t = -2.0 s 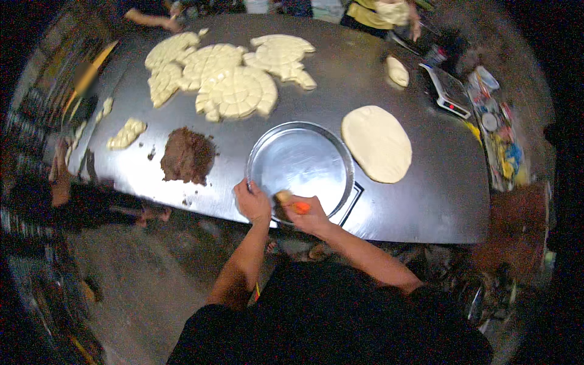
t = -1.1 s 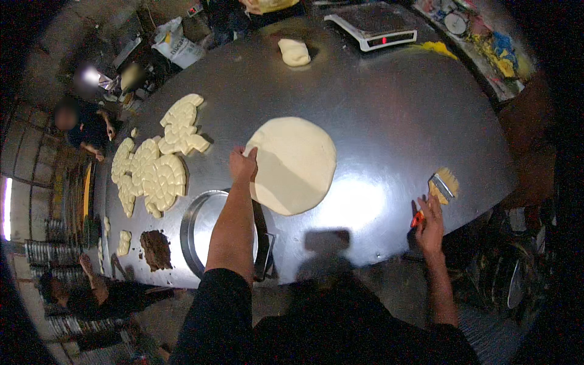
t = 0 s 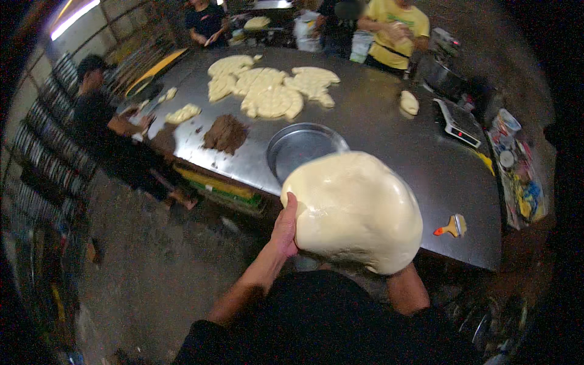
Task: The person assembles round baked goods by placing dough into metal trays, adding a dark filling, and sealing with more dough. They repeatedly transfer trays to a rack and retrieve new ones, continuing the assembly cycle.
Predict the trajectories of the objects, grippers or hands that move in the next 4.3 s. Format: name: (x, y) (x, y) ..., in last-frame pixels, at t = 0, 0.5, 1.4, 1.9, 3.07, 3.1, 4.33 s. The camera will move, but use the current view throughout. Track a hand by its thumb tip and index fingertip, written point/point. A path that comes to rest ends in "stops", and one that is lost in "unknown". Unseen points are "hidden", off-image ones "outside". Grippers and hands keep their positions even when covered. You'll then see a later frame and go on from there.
round metal pan with handle: (308, 151) (308, 151) (308, 151) (308, 151) (302, 197) (302, 202) (433, 334)
large round dough sheet: (352, 211) (358, 118) (306, 152) (311, 153) (299, 194) (300, 199) (435, 335)
left hand: (287, 193)/(314, 197) (236, 197)/(247, 199) (316, 202)/(306, 167) (302, 163)/(295, 147) (254, 200)/(256, 205) (256, 200)/(260, 206) (436, 305)/(433, 301)
right hand: (377, 206)/(378, 193) (337, 149)/(336, 118) (315, 171)/(322, 154) (311, 168)/(320, 151) (332, 223)/(358, 230) (329, 230)/(356, 237) outside

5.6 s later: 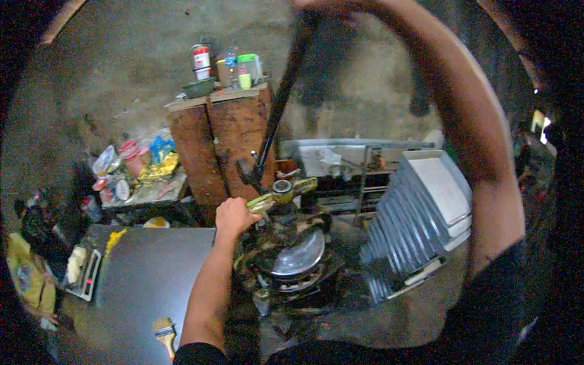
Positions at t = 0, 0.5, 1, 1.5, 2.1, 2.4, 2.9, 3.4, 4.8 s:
round metal pan with handle: (301, 279) (301, 279) (301, 279) (301, 279) (301, 279) (301, 279) (301, 279) (301, 279) outside
long metal dough press lever: (285, 91) (342, 249) (319, 268) (308, 279) (346, 202) (333, 106) (280, 99) (245, 97) hidden
left hand: (262, 218)/(242, 212) (242, 195)/(225, 212) (230, 197)/(219, 209) (226, 202)/(215, 209) (372, 238)/(364, 212) (396, 54)/(371, 31) (232, 9)/(221, 16) (229, 60)/(202, 45) outside
right hand: (312, 9)/(320, 11) (417, 314)/(410, 286) (372, 342)/(377, 326) (363, 348)/(370, 328) (455, 318)/(467, 282) (448, 44)/(444, 17) (310, 159)/(311, 143) (331, 238)/(334, 233) outside

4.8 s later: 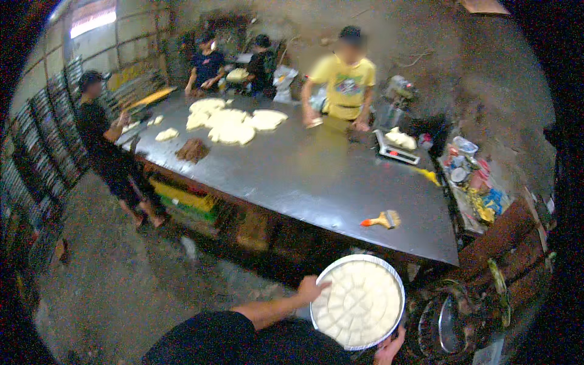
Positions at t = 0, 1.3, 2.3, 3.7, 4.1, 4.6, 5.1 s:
round metal pan with handle: (358, 302) (281, 180) (307, 153) (331, 209) stops
large round dough sheet: (358, 303) hidden (283, 164) stops
small dough piece: hidden hidden (253, 178) (270, 158) (200, 210) (192, 201) (224, 167)
left hand: (331, 283)/(317, 285) (269, 173)/(270, 171) (255, 173)/(250, 176) (255, 141)/(258, 154) (189, 191)/(191, 192) (182, 185)/(186, 186) (213, 156)/(217, 154)
right hand: (399, 326)/(394, 327) (276, 189)/(285, 192) (301, 167)/(305, 171) (274, 149)/(270, 154) (205, 180)/(200, 173) (206, 166)/(205, 162) (216, 158)/(220, 152)

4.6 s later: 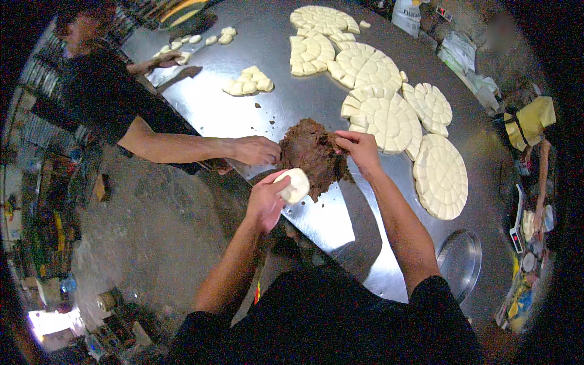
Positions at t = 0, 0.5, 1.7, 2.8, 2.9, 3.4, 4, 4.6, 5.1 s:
round metal pan with handle: (458, 266) (458, 266) (458, 266) (458, 266) (458, 266) (458, 266) (458, 266) (458, 266) (484, 252)
small dough piece: (292, 185) (361, 155) (441, 153) (350, 231) (351, 234) (385, 261) (246, 36) stops
small dough piece: (358, 132) (358, 132) (358, 132) (358, 132) (358, 132) (358, 132) (360, 132) (355, 214) (329, 221)
left hand: (288, 177)/(291, 172) (388, 179)/(392, 170) (496, 205)/(491, 207) (373, 243)/(360, 239) (370, 238)/(356, 242) (267, 238)/(272, 250) (316, 205)/(316, 217) (351, 208)/(348, 199) (323, 215)/(323, 208)
right hand: (338, 143)/(335, 132) (397, 193)/(405, 177) (486, 238)/(503, 238) (460, 252)/(473, 230) (446, 234)/(466, 208) (382, 257)/(387, 246) (361, 140)/(362, 127) (438, 246)/(461, 230) (448, 268)/(457, 268)

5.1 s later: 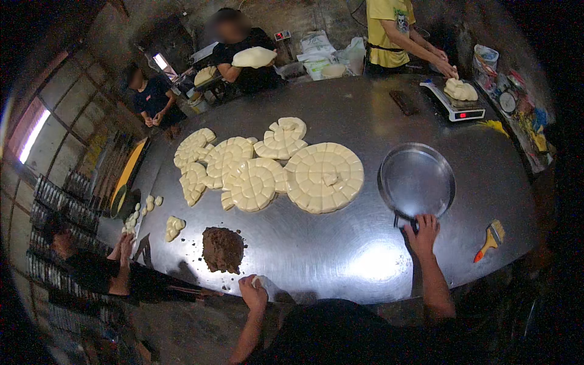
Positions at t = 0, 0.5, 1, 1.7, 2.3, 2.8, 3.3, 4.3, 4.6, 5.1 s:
round metal pan with handle: (416, 182) (373, 132) (364, 141) (374, 135) (422, 221) (418, 231) stops
small dough piece: (257, 282) (267, 291) (277, 254) (255, 271) (268, 262) (268, 262) (268, 262) (262, 264) (252, 271) (182, 293)
large round dough sheet: (254, 57) (254, 57) (254, 57) (377, 132) (425, 218) (427, 236) (429, 237) (415, 234) (410, 233) (410, 233)
left hand: (256, 280)/(254, 276) (271, 294)/(266, 288) (283, 258)/(278, 249) (258, 273)/(256, 268) (363, 235)/(366, 229) (388, 262)/(393, 246) (399, 268)/(401, 259) (275, 265)/(269, 262) (275, 256)/(272, 252) (191, 256)/(225, 267)
right hand: (407, 227)/(418, 216) (374, 168)/(381, 157) (316, 226)/(317, 216) (385, 182)/(386, 165) (438, 267)/(440, 263) (444, 241)/(448, 232) (427, 242)/(444, 226) (396, 209)/(397, 197) (286, 242)/(285, 237) (244, 256)/(240, 250)

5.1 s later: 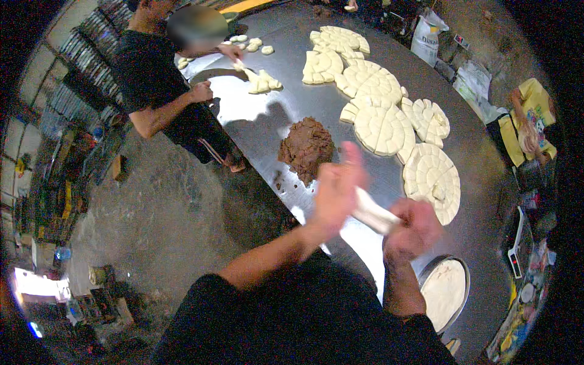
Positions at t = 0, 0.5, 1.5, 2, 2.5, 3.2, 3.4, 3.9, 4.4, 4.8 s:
small dough piece: (372, 212) (281, 188) (412, 171) (462, 188) (436, 197) (359, 237) (360, 233) (364, 218) (341, 75) (269, 44)
left hand: (343, 146)/(358, 189) (277, 184)/(282, 183) (397, 160)/(400, 150) (444, 173)/(447, 172) (419, 194)/(423, 194) (354, 226)/(347, 231) (305, 211)/(308, 219) (249, 227)/(258, 234) (238, 214)/(244, 224) (279, 198)/(283, 205)
right hand: (400, 203)/(392, 191) (317, 153)/(312, 142) (402, 184)/(416, 178) (442, 199)/(455, 199) (415, 241)/(422, 230) (403, 203)/(421, 175) (341, 221)/(352, 204) (355, 222)/(362, 210) (340, 84)/(346, 79) (349, 126)/(350, 129)

